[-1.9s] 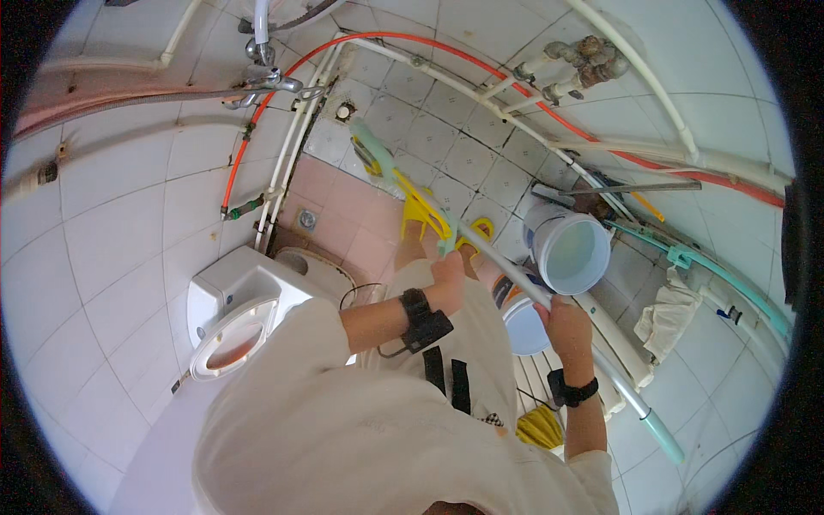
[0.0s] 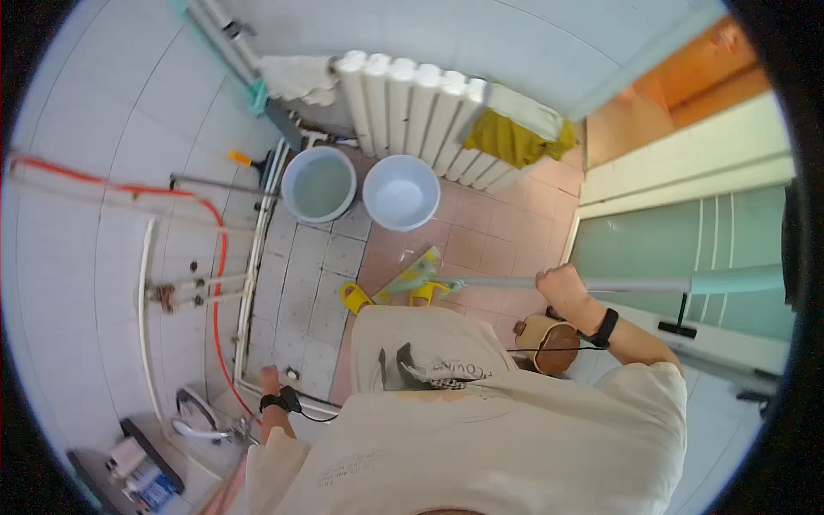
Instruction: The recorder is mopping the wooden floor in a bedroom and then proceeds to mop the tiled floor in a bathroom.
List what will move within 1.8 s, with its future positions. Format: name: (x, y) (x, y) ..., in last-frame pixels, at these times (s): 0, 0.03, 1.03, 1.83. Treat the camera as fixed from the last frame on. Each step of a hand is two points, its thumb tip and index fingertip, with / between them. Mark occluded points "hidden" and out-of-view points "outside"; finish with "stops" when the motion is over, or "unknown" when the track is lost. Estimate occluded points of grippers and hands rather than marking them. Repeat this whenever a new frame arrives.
mint green and yellow mop: (528, 282) (531, 284) (674, 314) (721, 209)
left hand: (282, 367)/(279, 367) (278, 353)/(276, 354) (590, 233)/(596, 228) (725, 210)/(724, 196)
right hand: (549, 291)/(547, 289) (556, 295)/(555, 293) (651, 287)/(649, 289) (667, 192)/(666, 190)

